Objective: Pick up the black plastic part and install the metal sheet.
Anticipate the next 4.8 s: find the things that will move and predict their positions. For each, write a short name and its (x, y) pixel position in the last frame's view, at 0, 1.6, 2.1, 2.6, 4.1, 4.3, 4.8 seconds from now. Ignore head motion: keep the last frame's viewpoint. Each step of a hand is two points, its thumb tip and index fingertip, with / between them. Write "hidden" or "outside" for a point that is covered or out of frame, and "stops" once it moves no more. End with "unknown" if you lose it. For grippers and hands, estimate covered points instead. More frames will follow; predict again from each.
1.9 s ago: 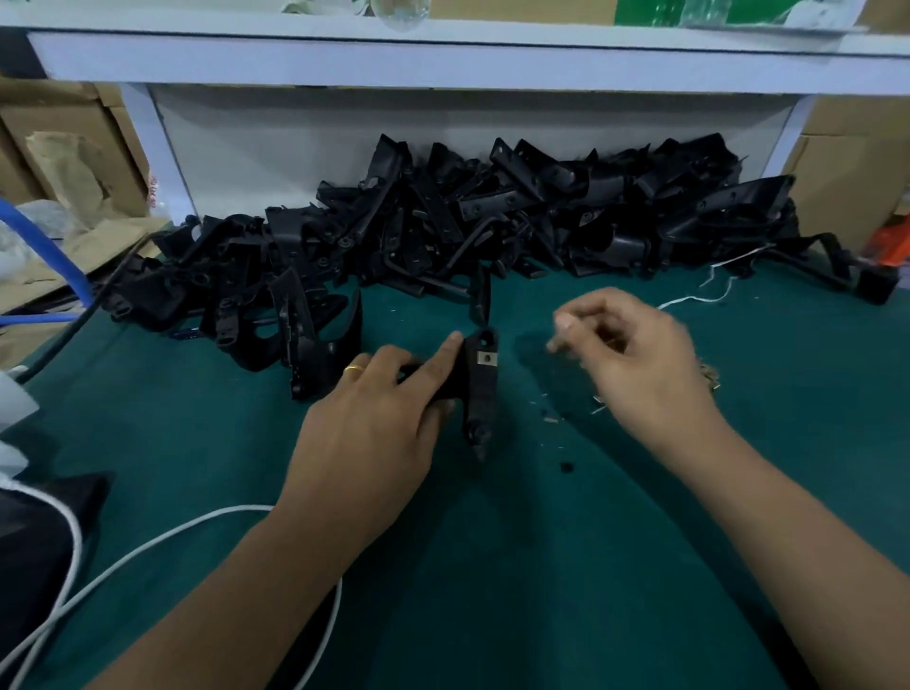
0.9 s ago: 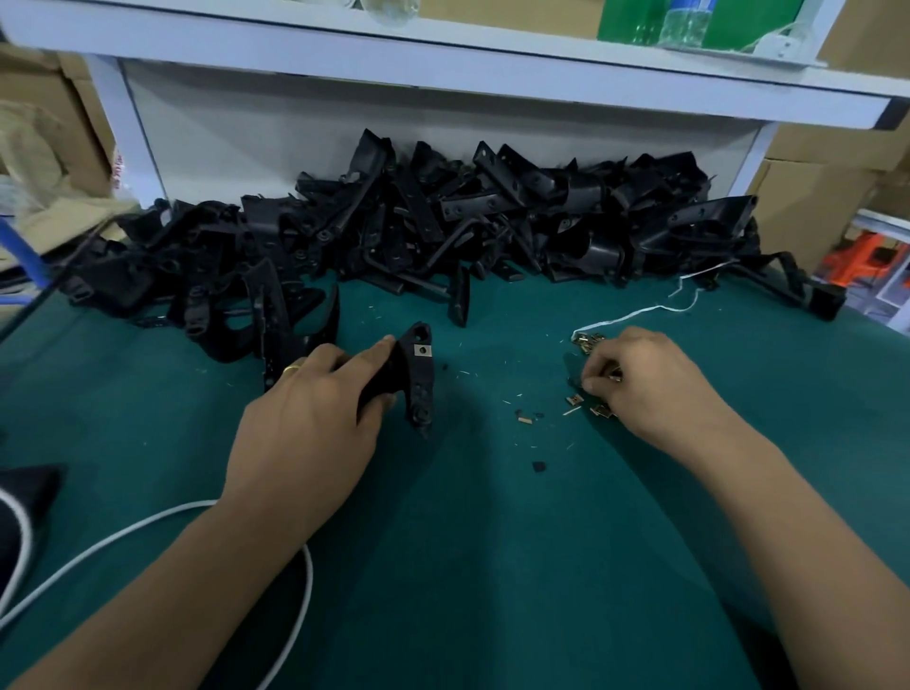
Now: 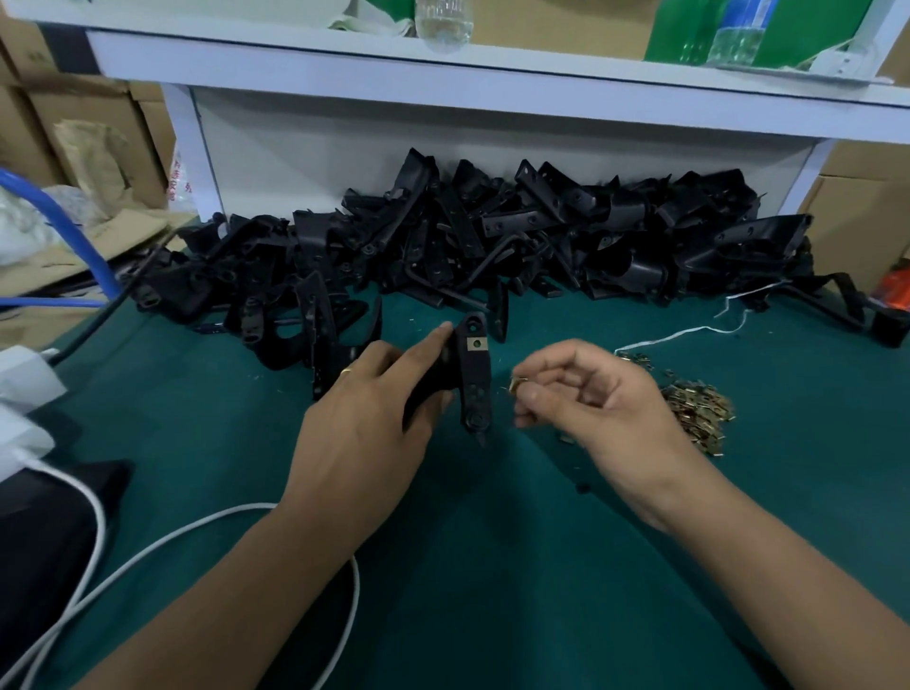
black plastic bracket: (344, 353) hidden hidden hidden (474, 438) stops

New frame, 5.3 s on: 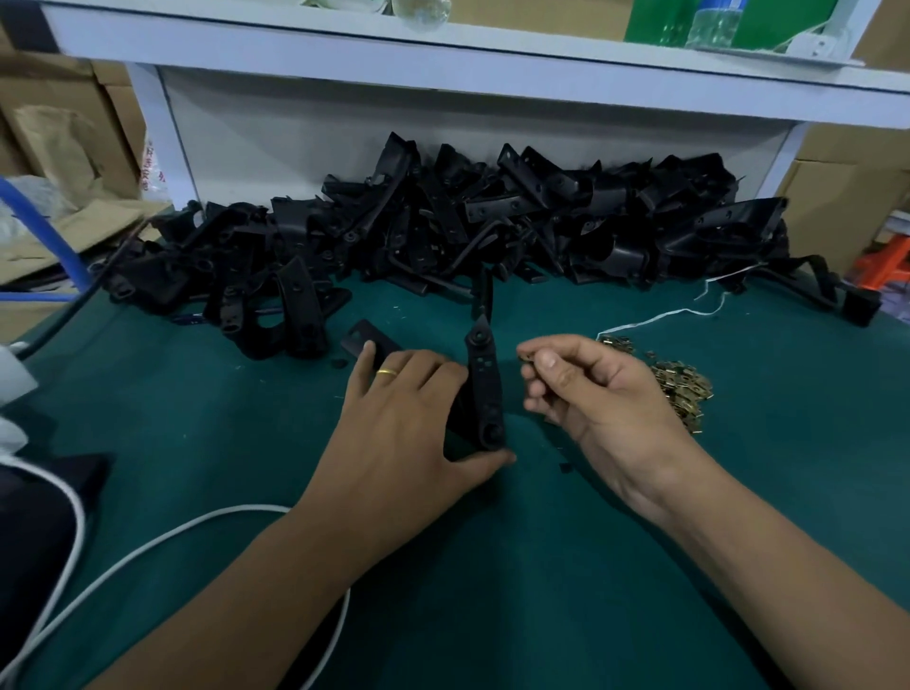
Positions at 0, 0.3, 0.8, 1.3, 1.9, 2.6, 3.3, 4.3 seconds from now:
black plastic bracket: (475, 396) (485, 393) (489, 398) (494, 411) (424, 374) (430, 382) (439, 386) (464, 386)
brass metal clip: (528, 360) (522, 360) (522, 367) (509, 384) (423, 338) (429, 348) (443, 353) (474, 357)
brass metal clip: hidden hidden hidden hidden hidden hidden (514, 388) (498, 401)
left hand: (516, 456)/(471, 387) (522, 453)/(480, 380) (524, 460)/(482, 385) (497, 464)/(463, 395) (469, 411)/(406, 381) (475, 418)/(415, 390) (475, 434)/(425, 401) (488, 440)/(449, 383)
right hand: (543, 365)/(522, 355) (536, 371)/(525, 350) (537, 363)/(523, 370) (520, 371)/(525, 402) (589, 393)/(586, 400) (606, 419)/(609, 412) (520, 386)/(519, 384) (507, 383)/(510, 420)

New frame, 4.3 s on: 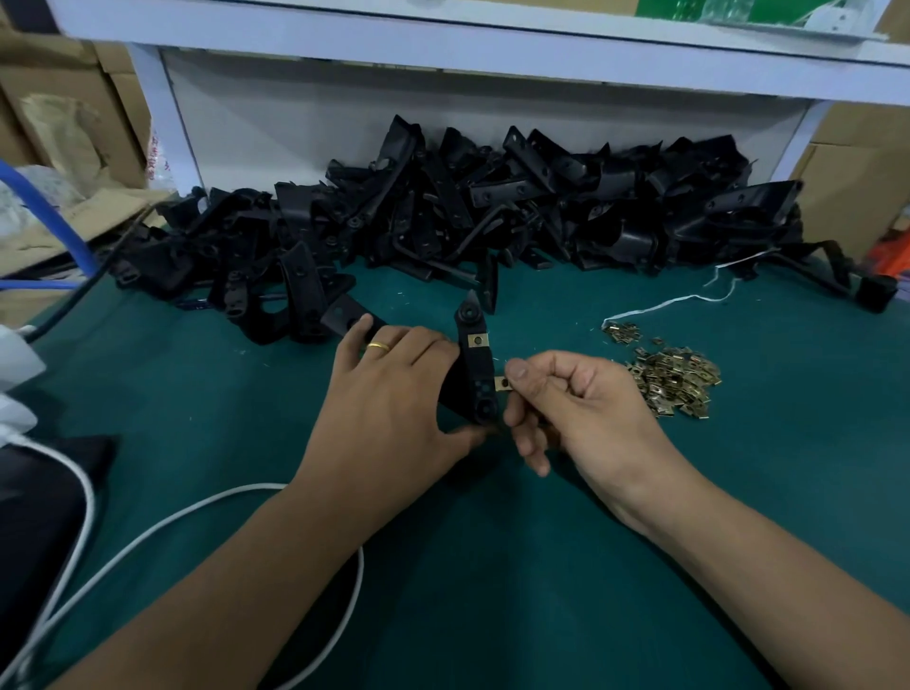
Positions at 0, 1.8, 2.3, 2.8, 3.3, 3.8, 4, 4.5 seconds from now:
black plastic bracket: hidden hidden hidden hidden hidden (457, 266) (411, 252) (503, 400)

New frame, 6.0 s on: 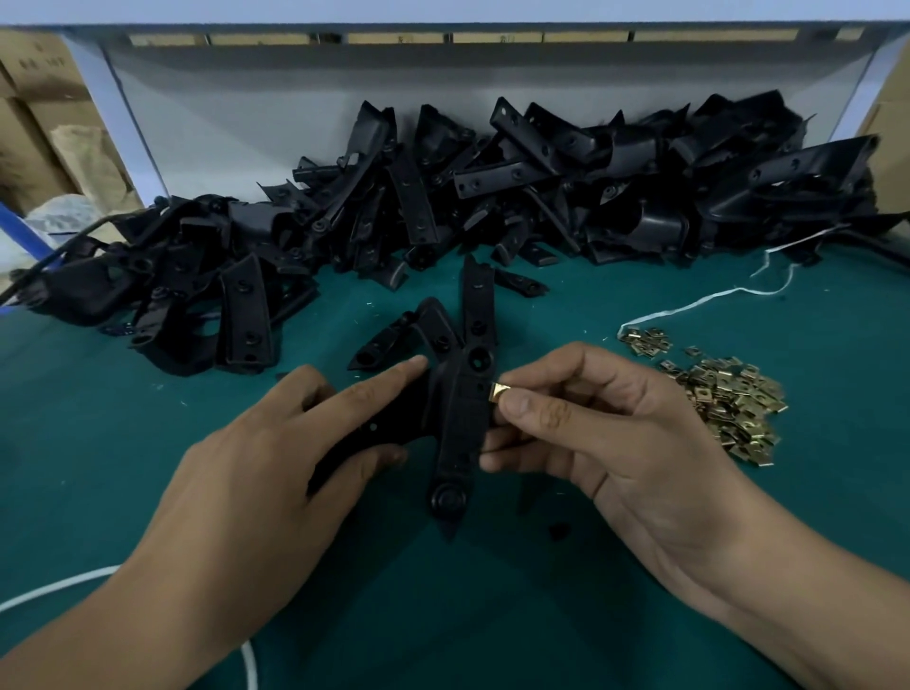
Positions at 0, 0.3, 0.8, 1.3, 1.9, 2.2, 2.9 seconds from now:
black plastic bracket: (444, 405) (445, 407) (447, 419) (458, 506) (434, 412) (434, 414) (421, 385)
brass metal clip: (499, 393) (500, 398) (494, 404) (501, 476) (463, 378) (465, 381) (455, 348)
left hand: (392, 460)/(423, 358) (393, 461)/(423, 359) (389, 469)/(427, 368) (418, 511)/(458, 422) (396, 461)/(416, 363) (397, 463)/(416, 366) (382, 434)/(389, 338)
right hand: (511, 410)/(503, 398) (504, 414)/(503, 402) (513, 423)/(508, 410) (510, 489)/(479, 432) (657, 397)/(674, 399) (645, 391)/(658, 385) (501, 409)/(481, 405)

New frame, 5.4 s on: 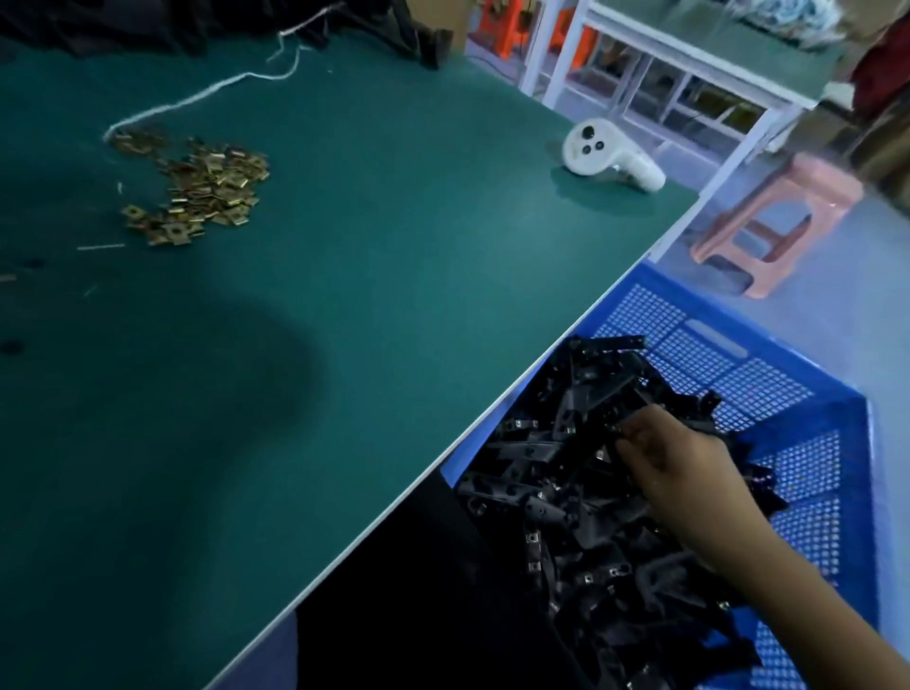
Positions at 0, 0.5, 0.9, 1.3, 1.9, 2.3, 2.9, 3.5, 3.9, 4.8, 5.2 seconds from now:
brass metal clip: hidden hidden hidden hidden hidden hidden (105, 203) outside outside outside outside

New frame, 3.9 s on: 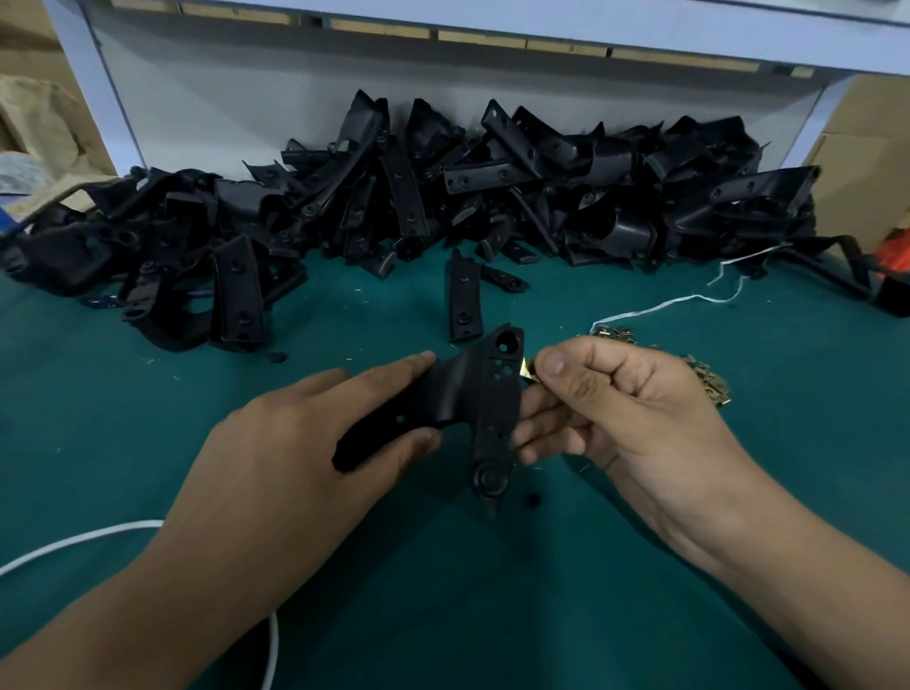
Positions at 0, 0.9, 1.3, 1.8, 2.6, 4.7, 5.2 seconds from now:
black plastic bracket: (458, 396) (453, 374) (447, 379) (389, 368) (410, 367) hidden hidden
brass metal clip: (528, 370) (506, 366) (497, 381) (448, 344) (454, 346) hidden hidden
brass metal clip: hidden hidden hidden (601, 439) (556, 426) hidden hidden
left hand: (434, 452)/(437, 355) (416, 422)/(398, 344) (415, 433)/(398, 351) (392, 397)/(368, 330) (384, 404)/(368, 336) unknown
right hand: (543, 362)/(525, 386) (526, 383)/(507, 377) (490, 423)/(498, 385) (627, 375)/(626, 390) (564, 426)/(566, 415) unknown

